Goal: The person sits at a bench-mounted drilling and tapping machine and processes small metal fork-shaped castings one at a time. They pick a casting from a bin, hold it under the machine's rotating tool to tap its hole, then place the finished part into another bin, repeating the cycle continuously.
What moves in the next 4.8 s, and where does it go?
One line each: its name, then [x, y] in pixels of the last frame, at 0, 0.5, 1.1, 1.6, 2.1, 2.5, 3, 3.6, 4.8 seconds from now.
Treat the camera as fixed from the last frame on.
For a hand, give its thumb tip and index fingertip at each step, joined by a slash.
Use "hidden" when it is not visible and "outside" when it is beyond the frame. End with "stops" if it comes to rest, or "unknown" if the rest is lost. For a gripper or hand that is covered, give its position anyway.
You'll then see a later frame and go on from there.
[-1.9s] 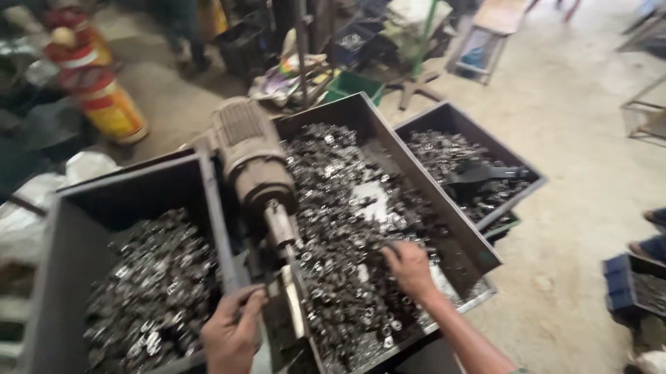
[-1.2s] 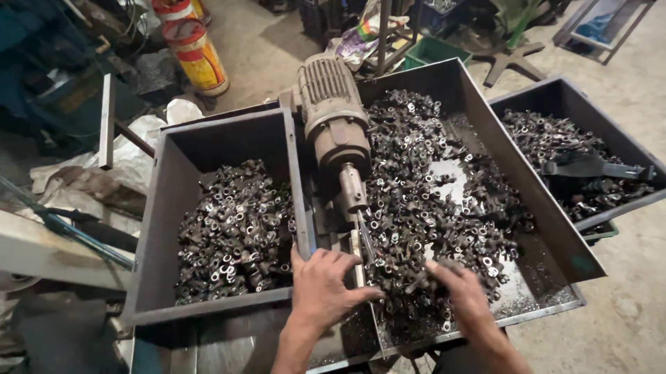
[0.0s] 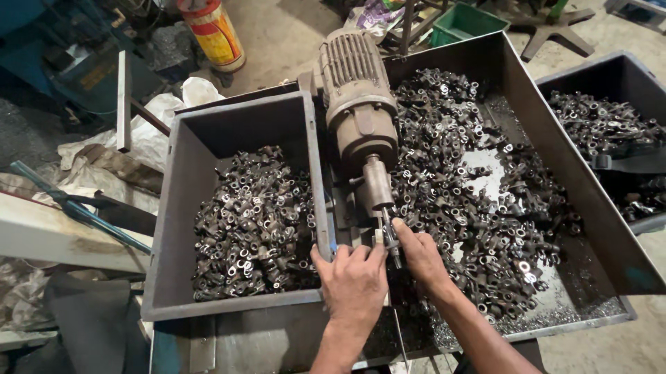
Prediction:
small dark metal fork casting: [391, 241] [398, 271] hidden hidden hidden hidden hidden hidden hidden
small dark metal fork casting: hidden hidden [454, 248] [411, 277] [403, 258] [397, 238] [408, 280] hidden hidden
small dark metal fork casting: hidden hidden hidden hidden hidden hidden hidden [473, 266] [406, 257]
left hand: [383, 256]/[380, 247] [388, 282]/[384, 275] [383, 264]/[372, 248] [405, 292]/[387, 272] [391, 266]/[385, 264] [383, 251]/[381, 246] [392, 281]/[389, 276] [390, 271]/[379, 250] [395, 262]/[386, 254]
right hand: [398, 223]/[389, 251] [408, 249]/[403, 285] [450, 250]/[458, 242] [421, 278]/[420, 258] [415, 262]/[413, 244] [405, 224]/[392, 249] [429, 286]/[412, 309] [469, 272]/[469, 250] [420, 259]/[413, 253]

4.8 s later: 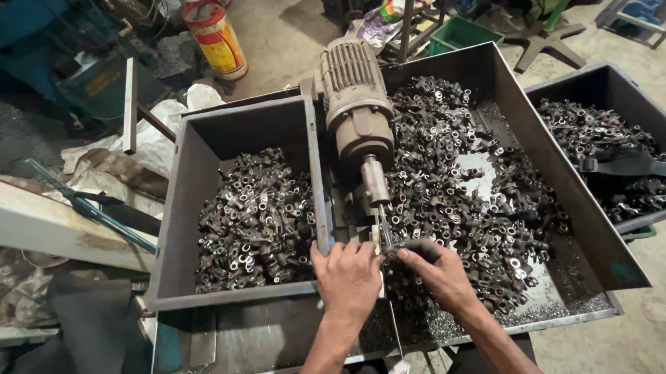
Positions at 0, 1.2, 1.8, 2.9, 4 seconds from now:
small dark metal fork casting: hidden hidden [483, 308] [395, 265] [391, 254]
left hand: [379, 258]/[372, 250] [376, 260]/[373, 257] [315, 241]/[314, 226] [386, 277]/[374, 252] [381, 266]/[373, 253]
right hand: [403, 255]/[398, 250] [401, 235]/[385, 253] [466, 311]/[484, 306] [410, 271]/[405, 260] [404, 254]/[400, 247]

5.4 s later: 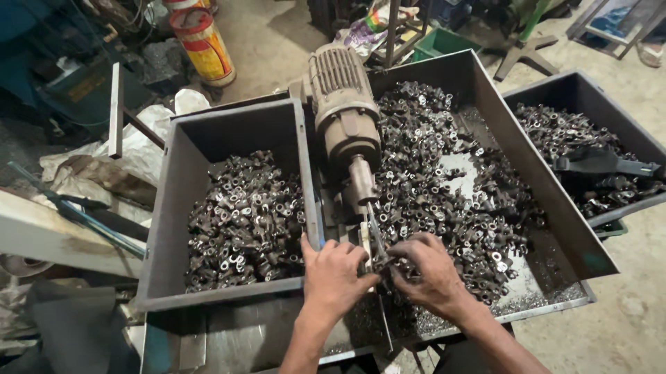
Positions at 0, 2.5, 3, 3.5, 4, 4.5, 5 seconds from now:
small dark metal fork casting: hidden hidden [485, 268] [466, 255] [388, 266] [389, 265] [386, 252]
right hand: [394, 273]/[392, 250] [378, 257]/[379, 239] [469, 270]/[478, 254] [467, 254]/[459, 248] [403, 267]/[393, 253] [406, 265]/[399, 254] [402, 253]/[398, 245]

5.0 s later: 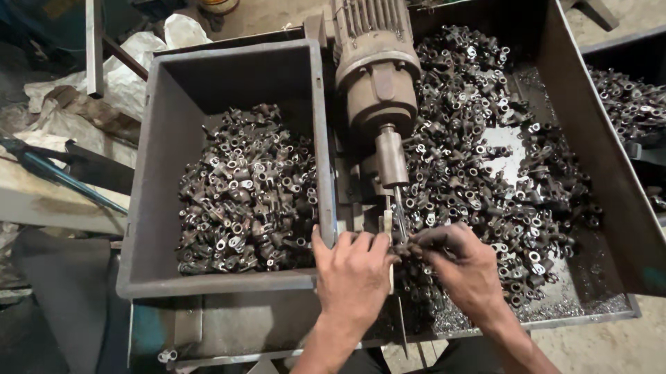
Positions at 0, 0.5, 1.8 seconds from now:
small dark metal fork casting: [407, 250] [403, 236] [414, 276]
left hand: [393, 257]/[385, 240] [386, 252]/[382, 236] [406, 291]/[385, 252]
right hand: [424, 252]/[421, 243] [416, 241]/[414, 230] [433, 274]/[425, 260]

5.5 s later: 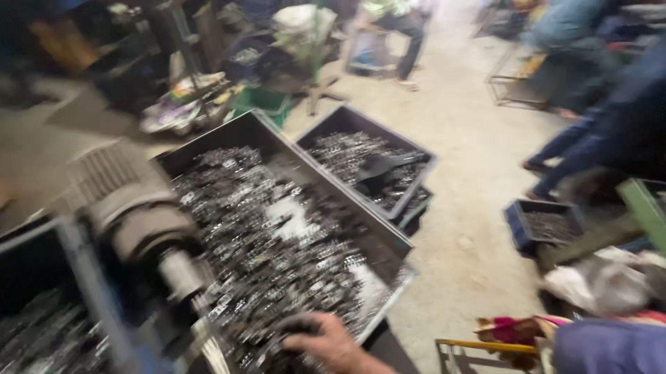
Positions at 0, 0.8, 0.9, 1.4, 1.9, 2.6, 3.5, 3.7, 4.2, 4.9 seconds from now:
small dark metal fork casting: [281, 335] [240, 343] [238, 339] [231, 336] [232, 330] [231, 320] [228, 329] [247, 363] outside hidden
left hand: [251, 369]/[238, 348] [226, 356]/[222, 349] [226, 355]/[223, 350] [218, 358]/[215, 344] [214, 355]/[211, 337] [220, 339]/[211, 325] [228, 361]/[212, 350] outside/[223, 370] [157, 368]/[152, 354] [201, 357]/[192, 351]
right hand: [290, 343]/[282, 329] [257, 335]/[246, 323] [255, 333]/[244, 320] [250, 327]/[234, 317] [257, 321]/[237, 311] [241, 315]/[226, 298] [248, 322]/[240, 315] [270, 351]/[261, 342] [256, 333]/[256, 308] [243, 323]/[252, 312]

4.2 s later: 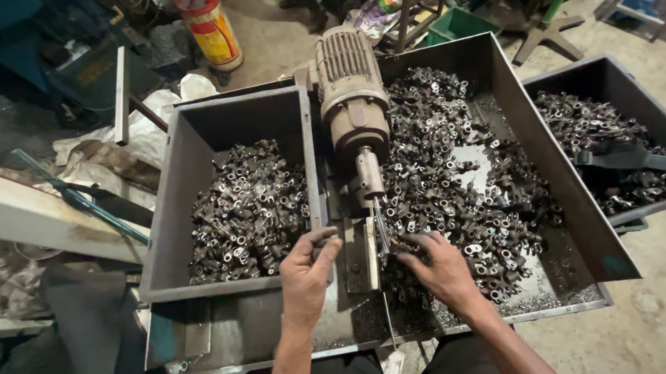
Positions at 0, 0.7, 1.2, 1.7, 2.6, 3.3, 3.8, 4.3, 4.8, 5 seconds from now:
small dark metal fork casting: hidden [403, 239] [390, 264] [387, 258] [381, 240] [384, 236] [383, 244] hidden hidden hidden
small dark metal fork casting: hidden hidden hidden hidden hidden hidden hidden hidden [424, 254] [413, 262]
left hand: [334, 241]/[332, 228] [367, 253]/[360, 244] [391, 274]/[374, 253] [379, 268]/[372, 256] [376, 252]/[364, 235] [377, 251]/[373, 235] [377, 264]/[370, 254] [306, 235]/[313, 225] [375, 264]/[362, 241] [389, 285]/[366, 245]
right hand: [401, 259]/[407, 238] [392, 244]/[401, 239] [404, 276]/[408, 260] [396, 279]/[390, 261] [383, 229]/[377, 230] [394, 225]/[378, 234] [396, 237]/[383, 257] [437, 268]/[444, 256] [421, 256]/[425, 251] [432, 265]/[432, 257]

